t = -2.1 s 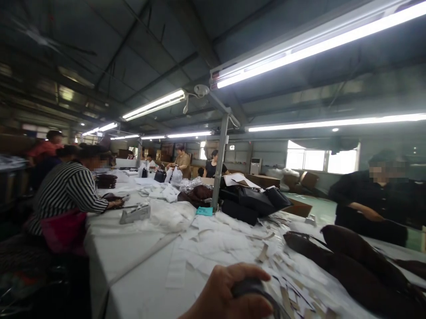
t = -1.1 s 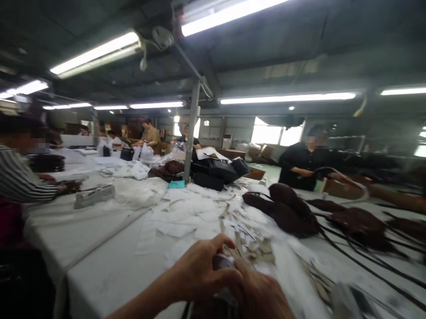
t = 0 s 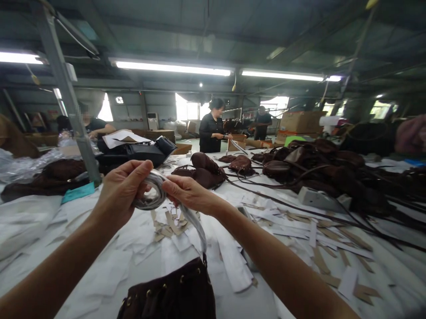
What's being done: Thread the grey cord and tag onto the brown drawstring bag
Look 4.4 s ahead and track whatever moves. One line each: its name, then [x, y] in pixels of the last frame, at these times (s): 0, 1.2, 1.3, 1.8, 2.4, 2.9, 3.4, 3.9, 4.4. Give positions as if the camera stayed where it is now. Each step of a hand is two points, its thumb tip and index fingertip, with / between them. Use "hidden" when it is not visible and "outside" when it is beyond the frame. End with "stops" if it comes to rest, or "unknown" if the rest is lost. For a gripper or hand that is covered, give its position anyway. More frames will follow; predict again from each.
coiled grey cord: [150, 191] [171, 228] [169, 234] [173, 253] [184, 256] [174, 252] [179, 258] [178, 257] [179, 298]
left hand: [152, 163]/[149, 169] [185, 229]/[182, 223] [184, 216]/[179, 216] [178, 224]/[184, 239] [183, 237]/[186, 251] [171, 240]/[176, 240] [177, 239]/[177, 261] [184, 246]/[181, 256] [180, 283]/[182, 284]
right hand: [162, 183]/[171, 196] [175, 242]/[175, 229] [172, 241]/[174, 227] [181, 253]/[180, 252] [182, 249]/[189, 248] [177, 246]/[182, 237] [181, 252]/[186, 245] [170, 264]/[173, 243] [168, 301]/[172, 283]

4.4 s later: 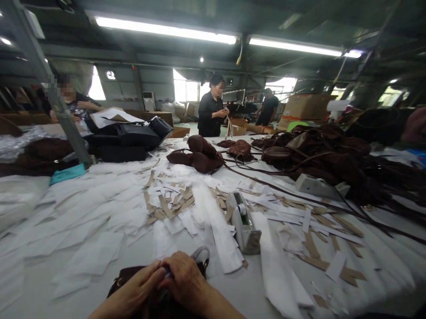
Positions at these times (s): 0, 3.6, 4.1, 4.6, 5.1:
coiled grey cord: [168, 282] [156, 261] [154, 285] [150, 318] outside
brown and white paper tag strip: hidden [98, 191] [108, 240] hidden outside
left hand: [168, 269]/[172, 268] [140, 270]/[151, 283] unknown
right hand: [157, 284]/[161, 267] [92, 205]/[102, 203] unknown

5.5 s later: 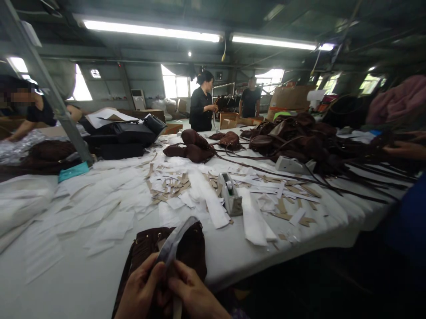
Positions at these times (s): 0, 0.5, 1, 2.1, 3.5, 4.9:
coiled grey cord: [169, 253] [172, 256] [172, 255] [173, 257] [173, 261] [170, 258]
brown and white paper tag strip: [176, 292] [175, 280] [165, 254] [172, 254] [173, 259] [168, 256]
left hand: [165, 264]/[170, 261] [165, 266]/[168, 266] [170, 263]/[160, 239] [170, 271]/[170, 277] [169, 274]/[169, 280] [168, 253]/[174, 261]
right hand: [167, 274]/[160, 273] [172, 277]/[162, 275] [176, 267]/[172, 274] [174, 250]/[173, 259] [181, 255]/[178, 262] [213, 227]/[209, 222]

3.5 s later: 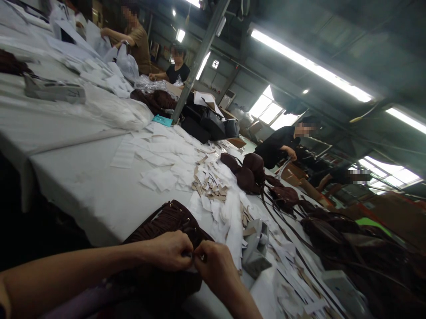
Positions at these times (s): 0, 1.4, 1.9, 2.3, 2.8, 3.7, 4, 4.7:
brown and white paper tag strip: [194, 255] [193, 248] [193, 245] [190, 246] [192, 245] [193, 250] [193, 248] [187, 248]
piece of clear tape: hidden hidden hidden [269, 254] [265, 273] [196, 263] [193, 252] [187, 251]
left hand: [187, 264]/[183, 269] [196, 248]/[192, 256] [196, 243]/[192, 251] [194, 244]/[190, 250] [194, 245]/[191, 250] [197, 250]/[194, 253] [197, 251]/[194, 254] [191, 240]/[185, 250]
right hand: [199, 258]/[195, 261] [233, 265]/[229, 255] unknown

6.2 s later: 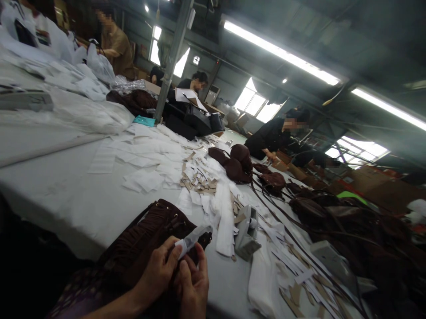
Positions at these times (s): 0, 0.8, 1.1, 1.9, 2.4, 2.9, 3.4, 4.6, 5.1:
brown drawstring bag: [148, 244] [148, 244] [148, 244] [147, 236] [135, 237] [146, 232] [157, 235] hidden hidden
coiled grey cord: [185, 247] [187, 264] [217, 272] [206, 266] stops
brown and white paper tag strip: [181, 247] [187, 259] [214, 272] hidden hidden hidden hidden [202, 271] [202, 271]
piece of clear tape: [181, 248] [187, 259] hidden hidden hidden hidden hidden hidden hidden
left hand: [182, 244]/[182, 248] [187, 254]/[186, 242] [170, 231]/[172, 233] [121, 199]/[133, 197] [160, 196]/[167, 198] [153, 215]/[154, 201] [158, 214]/[160, 201] unknown
right hand: [187, 261]/[198, 245] [189, 260]/[195, 243] [214, 262]/[222, 248] [175, 218]/[176, 207] [146, 200]/[146, 198] [163, 193]/[163, 196] [197, 194]/[198, 196] [286, 303]/[284, 308] [293, 309]/[294, 306]

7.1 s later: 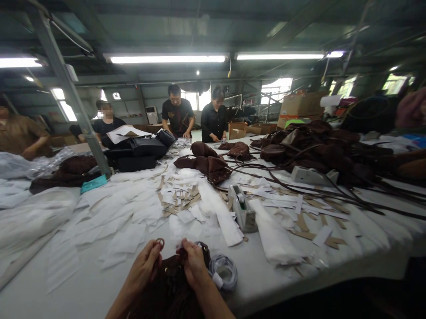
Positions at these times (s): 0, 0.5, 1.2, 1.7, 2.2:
brown drawstring bag: [172, 284] [170, 287] [170, 290] [173, 286] [176, 273]
small white foam wrapping strip: [177, 239] [175, 244] [172, 251] [178, 239] [181, 226]
left hand: [162, 244]/[163, 251] [169, 252]/[166, 265] [168, 258]/[168, 244] [175, 244]/[172, 247] [171, 238]/[174, 237]
right hand: [184, 238]/[181, 245] [181, 241]/[178, 249] [179, 244]/[175, 259] [182, 236]/[173, 250] [185, 221]/[179, 238]

